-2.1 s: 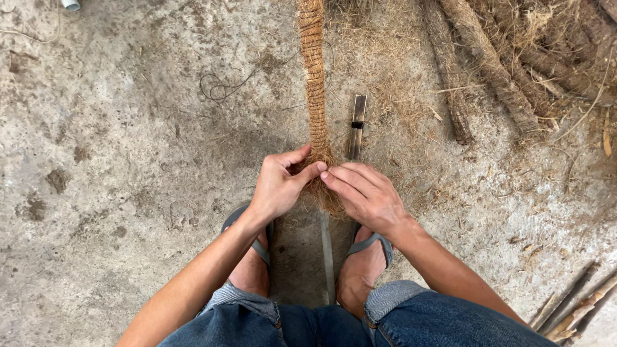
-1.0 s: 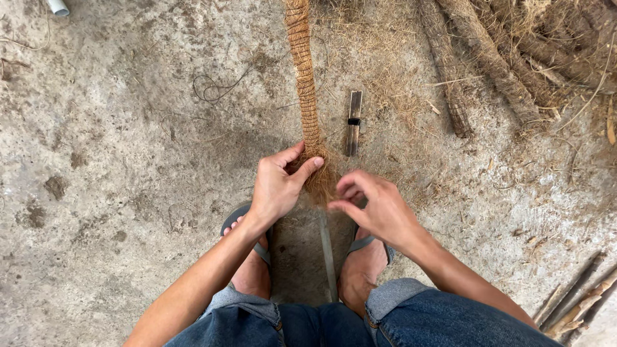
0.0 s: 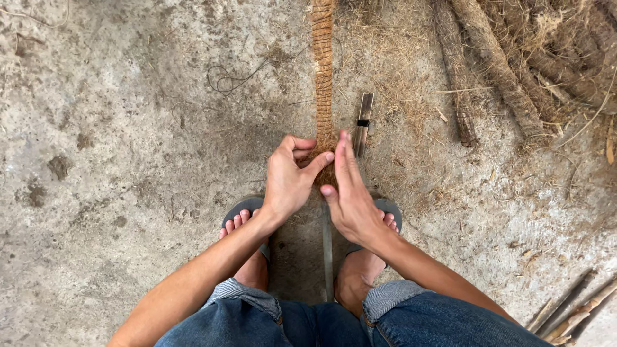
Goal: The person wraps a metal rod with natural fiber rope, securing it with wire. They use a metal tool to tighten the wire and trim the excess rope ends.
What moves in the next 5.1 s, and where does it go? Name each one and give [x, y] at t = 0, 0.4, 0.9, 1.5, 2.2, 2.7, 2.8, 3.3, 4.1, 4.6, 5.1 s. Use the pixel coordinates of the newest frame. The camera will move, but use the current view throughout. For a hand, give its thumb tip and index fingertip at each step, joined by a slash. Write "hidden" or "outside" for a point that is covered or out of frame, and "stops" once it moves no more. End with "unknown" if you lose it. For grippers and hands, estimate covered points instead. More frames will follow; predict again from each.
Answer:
left hand: [330, 154]/[310, 145] [325, 154]/[317, 149] [327, 156]/[320, 152] [308, 154]/[317, 146] [321, 163]/[313, 154] [323, 172]/[318, 155] [323, 173]/[319, 156] [322, 172]/[320, 164] [319, 187]/[315, 177] [321, 182]/[319, 172] [320, 171]/[309, 164]
right hand: [327, 182]/[348, 139] [330, 167]/[336, 146] [335, 161]/[339, 142] [340, 159]/[339, 141] [339, 158]/[340, 140] [341, 157]/[339, 142] [342, 158]/[339, 145] [338, 159]/[333, 143] [338, 156]/[343, 146] [336, 157]/[341, 149] [331, 155]/[338, 151]

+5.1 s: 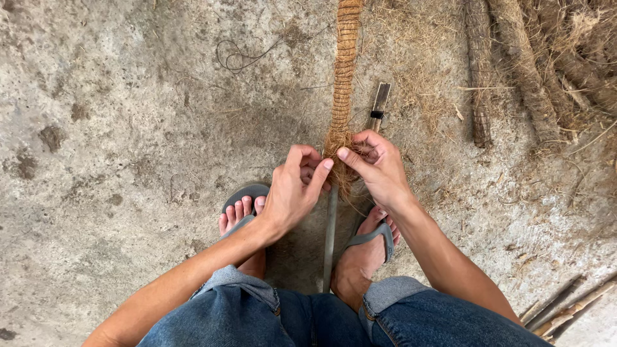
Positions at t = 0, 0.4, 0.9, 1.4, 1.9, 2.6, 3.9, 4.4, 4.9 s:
gray pole wrapped in coconut fiber: [337, 152] [337, 150] [335, 145] [334, 144] [318, 145] [322, 150] [327, 150] [328, 147] [319, 144]
left hand: [330, 168]/[318, 159] [317, 173]/[314, 149] [328, 144]/[333, 142] [328, 147]/[334, 138] [318, 143]/[323, 147] [321, 143]/[327, 150] [331, 149]/[332, 148] [328, 146]/[332, 146] [321, 147]/[324, 153]
right hand: [341, 152]/[348, 147] [338, 153]/[346, 149] [334, 156]/[344, 149] [337, 162]/[340, 148] [351, 163]/[346, 142] [334, 209]/[322, 199] [332, 167]/[340, 165] [338, 162]/[341, 153] [376, 128]/[384, 123]

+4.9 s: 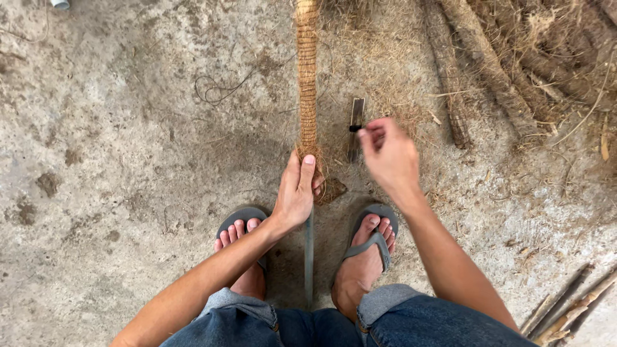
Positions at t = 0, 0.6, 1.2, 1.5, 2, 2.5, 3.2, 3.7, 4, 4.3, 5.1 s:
gray pole wrapped in coconut fiber: [308, 154] [308, 150] outside [589, 224] [449, 222] [449, 235] [475, 239] outside outside [403, 16] [404, 210]
flat stick tool wound with black wire: [356, 129] [425, 133] outside [570, 25] outside outside outside [448, 90] [431, 178] [495, 265] outside
left hand: [310, 157]/[316, 162] [306, 151]/[318, 155] outside [593, 257]/[559, 203] [455, 254]/[436, 208] [441, 256]/[453, 214] [461, 259]/[482, 213] [574, 32]/[481, 16] outside [413, 50]/[372, 15] [409, 236]/[383, 197]
right hand: [364, 134]/[372, 129] [426, 133]/[412, 124] [584, 65]/[548, 91] outside/[529, 38] unknown

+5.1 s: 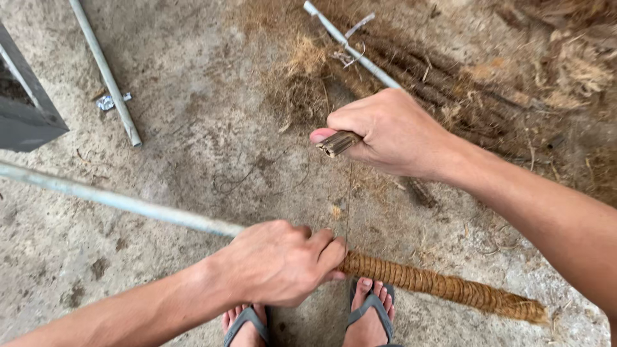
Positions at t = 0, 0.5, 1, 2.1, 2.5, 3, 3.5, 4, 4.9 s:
gray pole wrapped in coconut fiber: [335, 260] [337, 266] [305, 170] [343, 245] [303, 179] [296, 177] [309, 217] [321, 254] [324, 259]
flat stick tool wound with black wire: [349, 141] [367, 143] [371, 168] [338, 135] [364, 228] [339, 256] [326, 271] [320, 211] [361, 181]
left hand: [340, 278]/[322, 254] [347, 289]/[330, 259] [328, 191]/[309, 189] [353, 269]/[336, 263] [318, 197]/[304, 203] [306, 185]/[294, 201] [308, 231]/[303, 217] [312, 270]/[306, 255] [328, 282]/[313, 259]
right hand: [318, 145]/[353, 150] [340, 141]/[363, 166] [355, 159]/[358, 185] [322, 131]/[333, 155] [347, 206]/[353, 220] [321, 237]/[348, 241] [300, 258]/[340, 248] [288, 223]/[333, 215] [334, 181]/[347, 204]

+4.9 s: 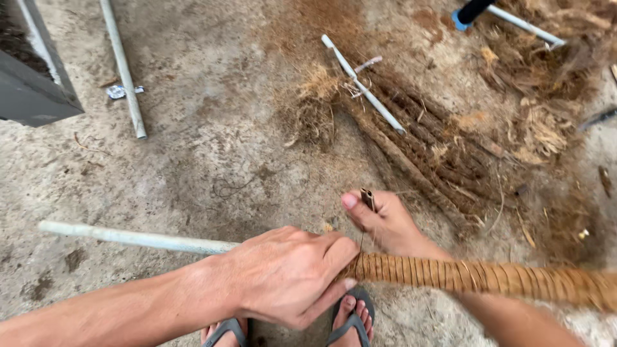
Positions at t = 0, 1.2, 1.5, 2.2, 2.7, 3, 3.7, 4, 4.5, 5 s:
gray pole wrapped in coconut fiber: [345, 265] [344, 228] [342, 212] [341, 201] [342, 198] [343, 194] [343, 193] [339, 195] [336, 198] [341, 196]
flat stick tool wound with black wire: [369, 202] [382, 217] [385, 221] [389, 207] stops
left hand: [348, 287]/[334, 264] [352, 244]/[339, 225] [352, 224]/[339, 204] [351, 222]/[346, 195] [341, 210]/[344, 177] [348, 205]/[344, 167] [352, 188]/[358, 173] [351, 194]/[363, 190] [357, 227]/[350, 209] [356, 223]/[346, 222]
right hand: [345, 200]/[354, 223] [370, 215]/[348, 210] [368, 222]/[353, 205] [366, 202]/[357, 187] [363, 199]/[360, 194] [362, 194]/[363, 198] [365, 193]/[367, 195] [365, 193]/[367, 194] [361, 197]/[363, 198] [359, 205]/[362, 198]

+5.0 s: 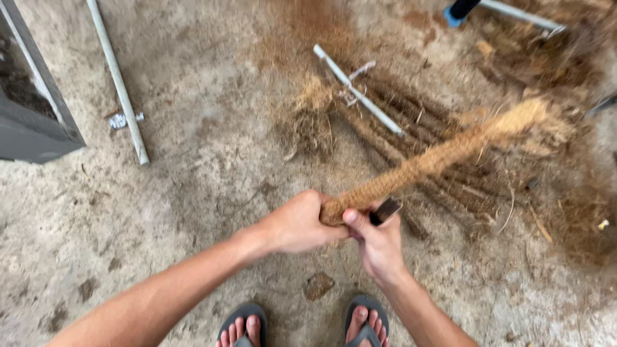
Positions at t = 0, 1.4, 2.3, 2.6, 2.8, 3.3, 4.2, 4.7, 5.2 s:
gray pole wrapped in coconut fiber: [332, 210] [348, 263] [338, 297] [315, 281] [302, 254] [305, 238] [341, 294] [323, 230] [309, 219]
flat stick tool wound with black wire: [380, 215] [356, 206] [376, 205] [370, 245] [358, 328] outside [363, 229] [374, 278] [348, 274]
left hand: [347, 237]/[338, 236] [342, 269]/[336, 269] [337, 315]/[316, 311] [303, 293]/[295, 291] [299, 266]/[291, 261] [303, 254]/[293, 255] [328, 309]/[317, 302] [339, 257]/[320, 258] [321, 251]/[314, 249]
right hand: [350, 217]/[353, 210] [343, 197]/[349, 219] [358, 222]/[369, 229] [349, 264]/[382, 246] [334, 297]/[379, 293] [326, 311]/[358, 314] [339, 229]/[357, 250] [351, 281]/[355, 257] [328, 271]/[337, 266]

